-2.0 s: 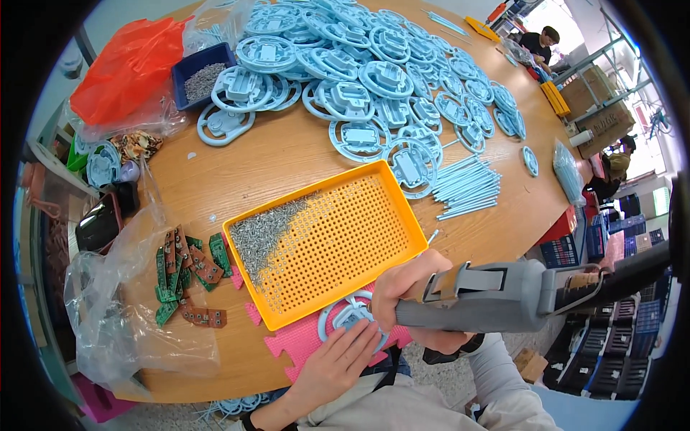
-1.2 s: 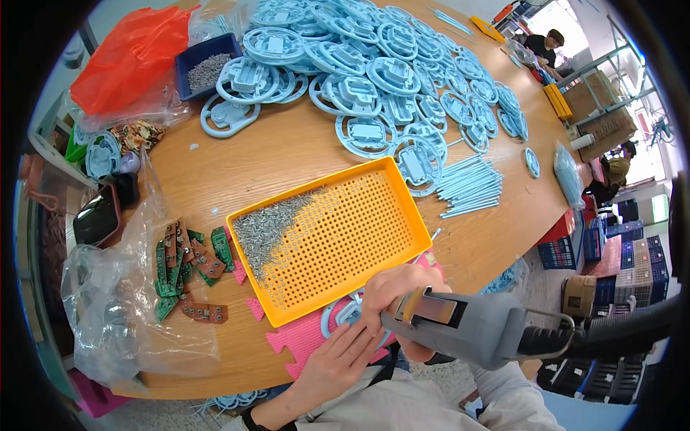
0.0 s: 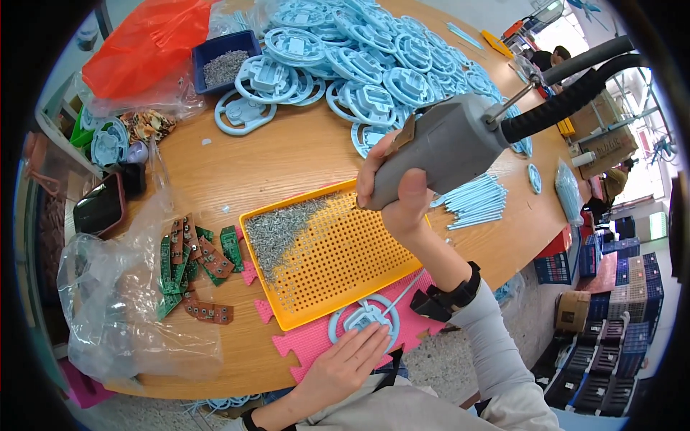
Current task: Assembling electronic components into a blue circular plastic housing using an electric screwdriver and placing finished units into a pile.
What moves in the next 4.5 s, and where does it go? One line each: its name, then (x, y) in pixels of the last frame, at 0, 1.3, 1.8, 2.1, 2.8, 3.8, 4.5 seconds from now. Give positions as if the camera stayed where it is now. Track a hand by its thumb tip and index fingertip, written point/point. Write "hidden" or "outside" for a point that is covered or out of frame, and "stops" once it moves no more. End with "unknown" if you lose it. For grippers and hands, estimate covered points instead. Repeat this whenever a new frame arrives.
grey electric screwdriver: (437, 149) (496, 366) (486, 370) (501, 346) (427, 150) (472, 330) (450, 316)
right hand: (414, 178)/(371, 145) (432, 406)/(421, 336) (442, 405)/(421, 337) (475, 389)/(429, 329) (414, 179)/(362, 145) (471, 361)/(376, 275) (396, 363)/(357, 302)

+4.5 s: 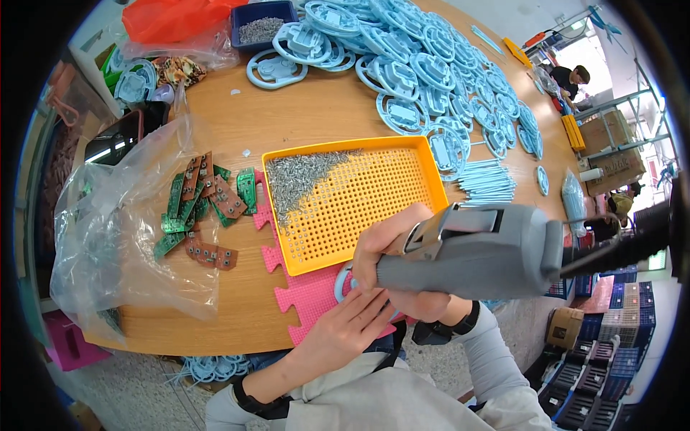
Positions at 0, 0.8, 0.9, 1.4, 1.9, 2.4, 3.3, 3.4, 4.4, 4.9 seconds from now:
grey electric screwdriver: (469, 256) (482, 251) (504, 222) (430, 104) (448, 116) (483, 328) (465, 338) (465, 336) (424, 113) (416, 115)
blue circular housing with rod: (359, 291) (368, 288) (368, 285) (369, 287) (371, 287) (373, 283) (374, 279) (374, 279) (371, 284) (369, 287)
left hand: (371, 331)/(387, 307) (373, 328)/(388, 303) (373, 326)/(388, 302) (375, 323)/(389, 304) (380, 329)/(390, 305) (390, 331)/(391, 313) (388, 334)/(390, 324) (388, 336)/(390, 325) unknown
right hand: (414, 301)/(373, 243) (463, 294)/(377, 228) (496, 274)/(387, 199) (423, 119)/(364, 106) (455, 136)/(380, 106) (493, 385)/(403, 309) (438, 388)/(374, 310) (437, 389)/(373, 308) (426, 134)/(352, 113) (407, 141)/(348, 120)

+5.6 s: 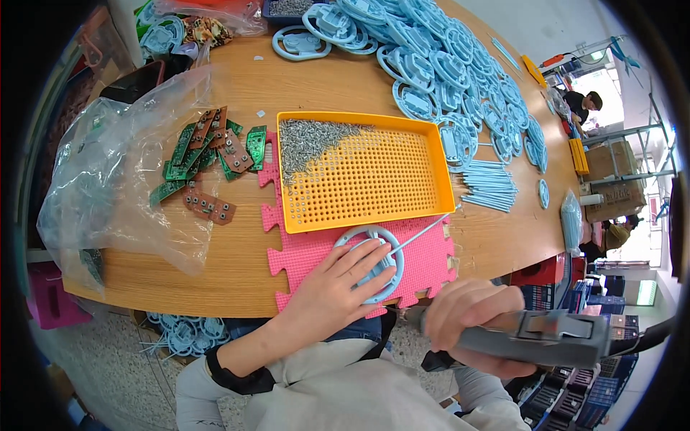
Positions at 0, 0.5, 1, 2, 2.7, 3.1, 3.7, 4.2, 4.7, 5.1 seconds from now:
grey electric screwdriver: (523, 337) (499, 339) (486, 345) (475, 84) (460, 82) (551, 204) (524, 246) (513, 252) (519, 239) (561, 250)
blue circular housing with rod: (369, 264) (369, 264) (369, 264) (368, 267) (370, 263) (361, 263) (363, 264) (365, 263) (365, 260) (272, 364)
left hand: (370, 308)/(394, 271) (370, 309)/(394, 272) (371, 315)/(393, 274) (376, 312)/(388, 276) (389, 306)/(397, 255) (393, 296)/(400, 254) (396, 296)/(402, 260) (398, 293)/(399, 262) (394, 292)/(404, 257) (289, 376)/(297, 350)
right hand: (525, 389)/(478, 315) (486, 389)/(444, 310) (452, 391)/(430, 312) (482, 88)/(421, 73) (446, 84)/(405, 77) (575, 254)/(503, 171) (524, 281)/(462, 220) (503, 282)/(447, 222) (517, 269)/(449, 217) (599, 269)/(562, 231)

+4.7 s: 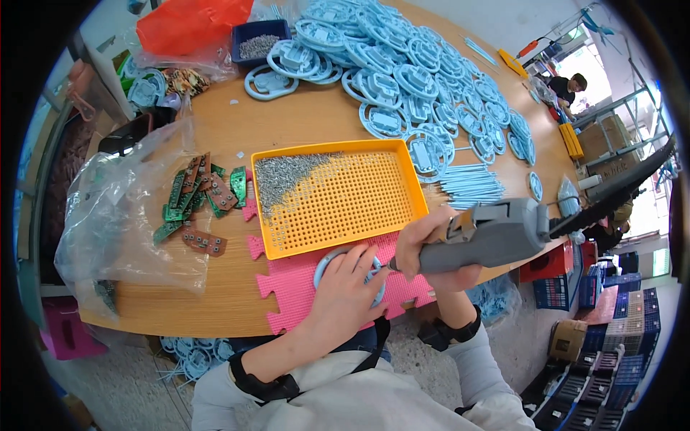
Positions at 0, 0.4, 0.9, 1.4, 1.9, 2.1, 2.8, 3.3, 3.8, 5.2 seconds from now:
grey electric screwdriver: (480, 239) (523, 238) (512, 243) (492, 251) (468, 242) (456, 247) (465, 284) (417, 280) (436, 250) (432, 266)
blue circular housing with rod: (349, 277) (269, 376) hidden hidden hidden hidden hidden hidden hidden hidden
left hand: (381, 304)/(385, 270) (286, 387)/(290, 363) (272, 361)/(271, 352) (378, 361)/(390, 352) (358, 355)/(374, 343) (360, 392)/(398, 353) (360, 373)/(371, 345) (364, 387)/(373, 371) (365, 357)/(378, 344) (366, 360)/(373, 346)
right hand: (479, 270)/(410, 228) (579, 255)/(521, 225) (564, 255)/(503, 239) (550, 262)/(473, 291) (527, 265)/(417, 278) (525, 268)/(412, 313) (500, 338)/(383, 318) (438, 325)/(363, 296) (479, 325)/(386, 316) (438, 311)/(394, 288)

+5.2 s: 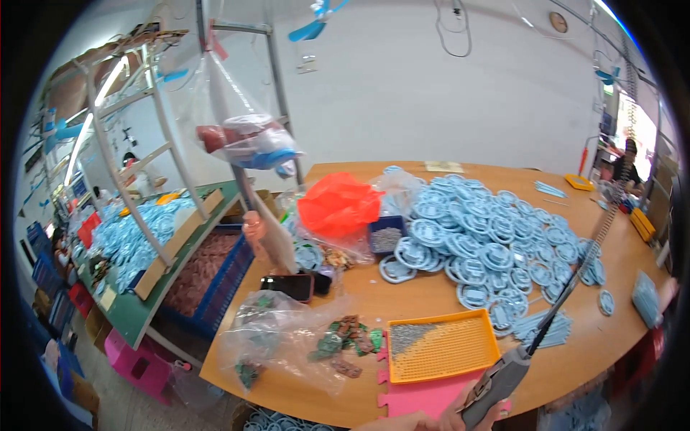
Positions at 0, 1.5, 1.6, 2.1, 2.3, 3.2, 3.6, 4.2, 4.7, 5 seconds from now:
grey electric screwdriver: (494, 387) (568, 306) (566, 302) (546, 303) (520, 340) (518, 325) stops
blue circular housing: (428, 232) (428, 232) (428, 232) (417, 235) (415, 230) (421, 404) stops
brown circuit board: (346, 367) hidden hidden hidden hidden hidden (348, 362) (382, 386) (419, 404) (419, 405)
left hand: outside (425, 272)/(418, 265) (427, 251)/(415, 241) (411, 231)/(403, 234) (400, 232)/(395, 229) (367, 377)/(366, 369) (343, 366)/(341, 365) (375, 390)/(374, 384) (409, 414)/(415, 406) (410, 415)/(415, 407)
right hand: (489, 408)/(463, 397) (592, 306)/(560, 302) (589, 296)/(558, 293) (552, 314)/(519, 316) (500, 364)/(494, 347) (536, 345)/(518, 326) (533, 346)/(535, 338) (530, 350)/(532, 344) (544, 363)/(547, 358) (471, 394)/(469, 387)

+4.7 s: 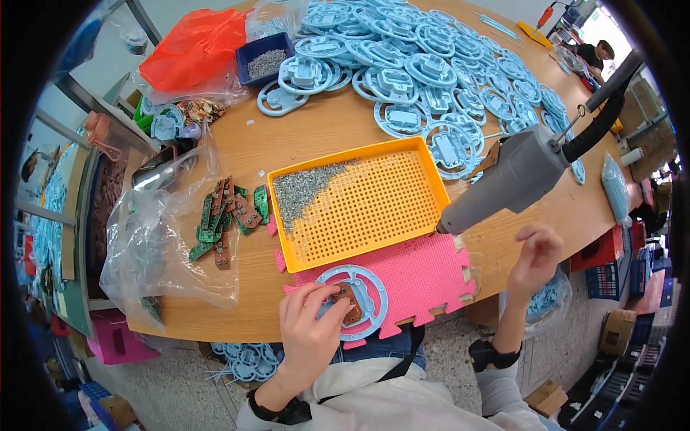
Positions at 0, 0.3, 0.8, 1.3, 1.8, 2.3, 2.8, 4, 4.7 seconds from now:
grey electric screwdriver: (509, 179) (509, 179) (509, 179) (509, 179) (509, 179) (509, 179) (509, 181) (386, 83) (387, 136)
thin blue plastic rod: hidden (432, 276) (435, 273) (419, 284) stops
left hand: (340, 312)/(344, 302) (341, 314)/(344, 302) (359, 324)/(346, 303) (357, 328)/(346, 302) (361, 328)/(348, 304) stops
right hand: (526, 239)/(533, 234) (423, 280)/(419, 271) (416, 281)/(409, 269) (403, 298)/(391, 288) (402, 297)/(396, 287) (400, 295)/(398, 281) (474, 223)/(500, 179) (365, 102)/(365, 103) (455, 146)/(399, 129)

